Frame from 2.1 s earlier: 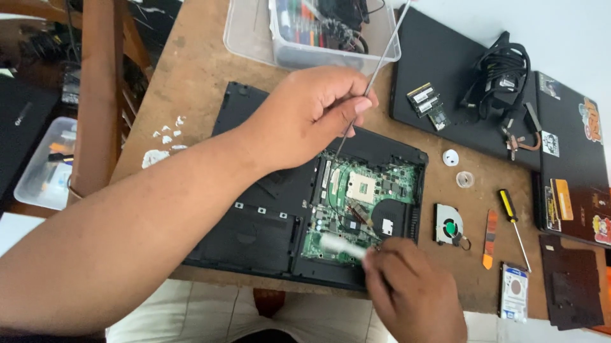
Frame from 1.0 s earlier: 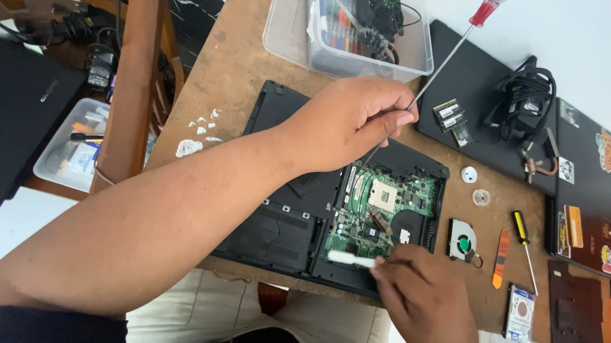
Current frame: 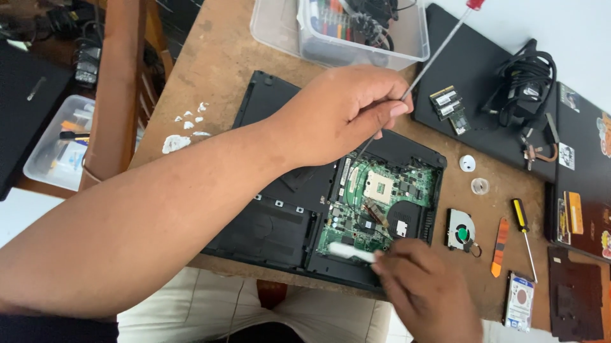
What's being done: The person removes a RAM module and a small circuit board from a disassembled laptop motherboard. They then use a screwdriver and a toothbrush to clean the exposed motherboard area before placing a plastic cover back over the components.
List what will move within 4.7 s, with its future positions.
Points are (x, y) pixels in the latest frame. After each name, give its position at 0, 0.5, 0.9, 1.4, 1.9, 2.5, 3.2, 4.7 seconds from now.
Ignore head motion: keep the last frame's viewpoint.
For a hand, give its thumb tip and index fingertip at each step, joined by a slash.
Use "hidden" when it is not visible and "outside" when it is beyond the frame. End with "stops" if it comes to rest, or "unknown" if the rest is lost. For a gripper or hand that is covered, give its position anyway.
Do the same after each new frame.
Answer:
white toothbrush: (368, 256) (367, 260) (395, 275) (445, 299) (448, 305) (450, 307) (457, 261) (444, 243)
long screwdriver with red and clear handle: (442, 48) (438, 55) (432, 66) (423, 76) (419, 80) (415, 80) (421, 73) (440, 69)
left hand: (398, 107)/(392, 121) (400, 105)/(392, 124) (399, 108)/(395, 124) (406, 109)/(395, 128) (407, 108)/(397, 121) (406, 105)/(402, 115) (405, 108)/(404, 116) (413, 116)/(402, 130)
right hand: (380, 266)/(382, 259) (377, 274)/(377, 269) (402, 287)/(407, 286) (456, 312)/(458, 316) (453, 319)/(457, 322) (457, 314)/(461, 316) (463, 271)/(464, 270) (453, 253)/(455, 252)

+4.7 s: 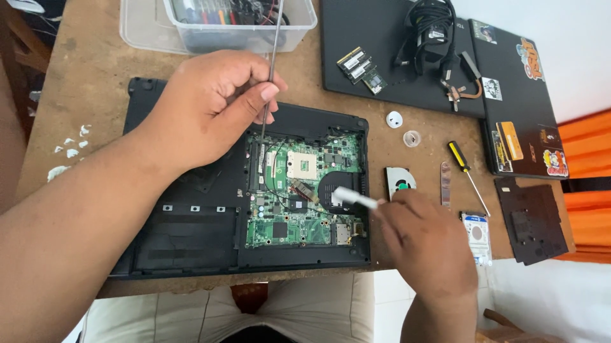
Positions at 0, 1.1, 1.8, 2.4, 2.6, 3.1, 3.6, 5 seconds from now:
white toothbrush: (370, 203) (373, 153) (364, 171) (338, 154) (330, 152) (322, 140) (291, 128) (368, 106)
long screwdriver with red and clear handle: (277, 33) (287, 34) (297, 34) (299, 32) (301, 30) (297, 30) outside (246, 7)
left hand: (270, 86)/(269, 104) (269, 93)/(274, 110) (270, 99)/(282, 107) (270, 99)/(283, 108) (270, 101)/(283, 109) (267, 101)/(266, 118) (234, 69)/(253, 91) (235, 85)/(252, 101)
right hand: (379, 211)/(382, 210) (379, 168)/(386, 176) (371, 184)/(376, 193) (351, 157)/(352, 161) (344, 157)/(346, 162) (332, 147)/(335, 146) (304, 132)/(305, 134) (368, 104)/(389, 119)

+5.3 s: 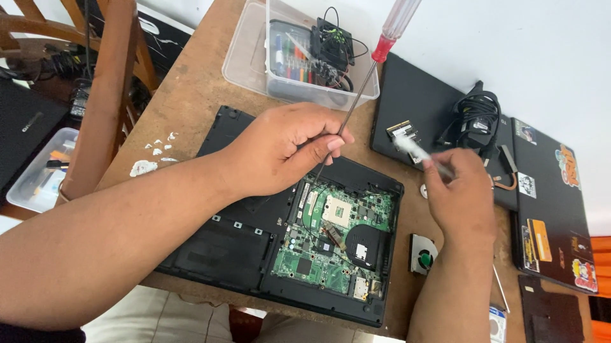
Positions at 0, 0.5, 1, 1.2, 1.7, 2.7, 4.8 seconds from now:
white toothbrush: (425, 156) (370, 152) (348, 165) stops
long screwdriver with red and clear handle: (367, 82) (393, 83) (338, 115) (339, 134) (383, 149) (483, 183) hidden
small black plastic cover: (254, 201) (254, 201) (254, 201) (254, 201) (254, 201) (343, 292) hidden
left hand: (334, 139)/(347, 143) (326, 120)/(328, 139) (328, 190)/(295, 124) (308, 203)/(276, 159) (335, 229)/(317, 182) (288, 294)/(306, 244) (251, 150)/(257, 133)
right hand: (426, 164)/(430, 166) (386, 166)/(375, 157) (369, 187)/(374, 157) (393, 176)/(432, 146) (386, 191)/(377, 182) (372, 262)/(390, 274) unknown

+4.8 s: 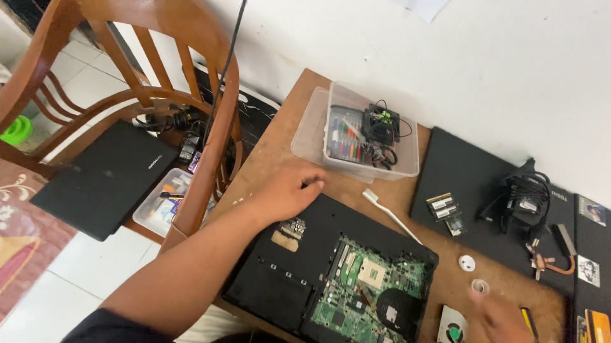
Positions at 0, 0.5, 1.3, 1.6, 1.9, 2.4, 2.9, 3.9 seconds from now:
long screwdriver with red and clear handle: hidden (501, 217) (421, 236) (416, 229) (413, 234) (411, 238) (418, 235) (419, 237)
long black laptop battery: (351, 222) (351, 222) (351, 222) (351, 222) (351, 222) (367, 220) stops
left hand: (323, 190)/(329, 176) (328, 207)/(329, 193) (327, 198)/(335, 187) (327, 198)/(336, 189) (328, 197)/(338, 190) (329, 194)/(335, 183) stops

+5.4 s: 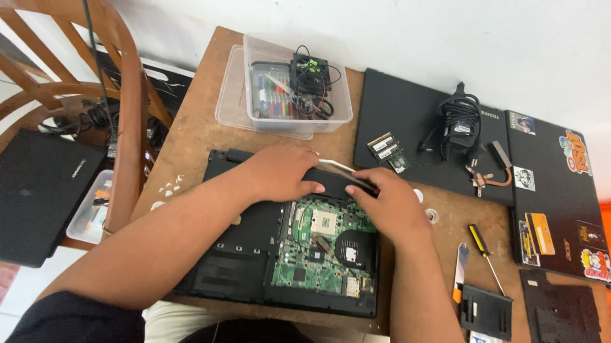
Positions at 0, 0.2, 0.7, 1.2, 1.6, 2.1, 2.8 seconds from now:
long screwdriver with red and clear handle: (363, 183) (356, 181) (352, 173) (349, 172) (341, 181) (328, 189) (427, 264)
long black laptop battery: (320, 179) (316, 174) (315, 168) (313, 167) (322, 168) (329, 168) (421, 231)
left hand: (323, 187)/(313, 169) (321, 183)/(314, 163) (317, 177)/(308, 158) (316, 175)/(306, 157) (317, 178)/(314, 159) (321, 189)/(327, 145) (321, 227)/(351, 168)
right hand: (350, 188)/(355, 175) (342, 189)/(351, 173) (336, 182)/(347, 167) (333, 178)/(346, 163) (334, 184)/(344, 160) (342, 192)/(366, 160) (427, 262)/(441, 240)

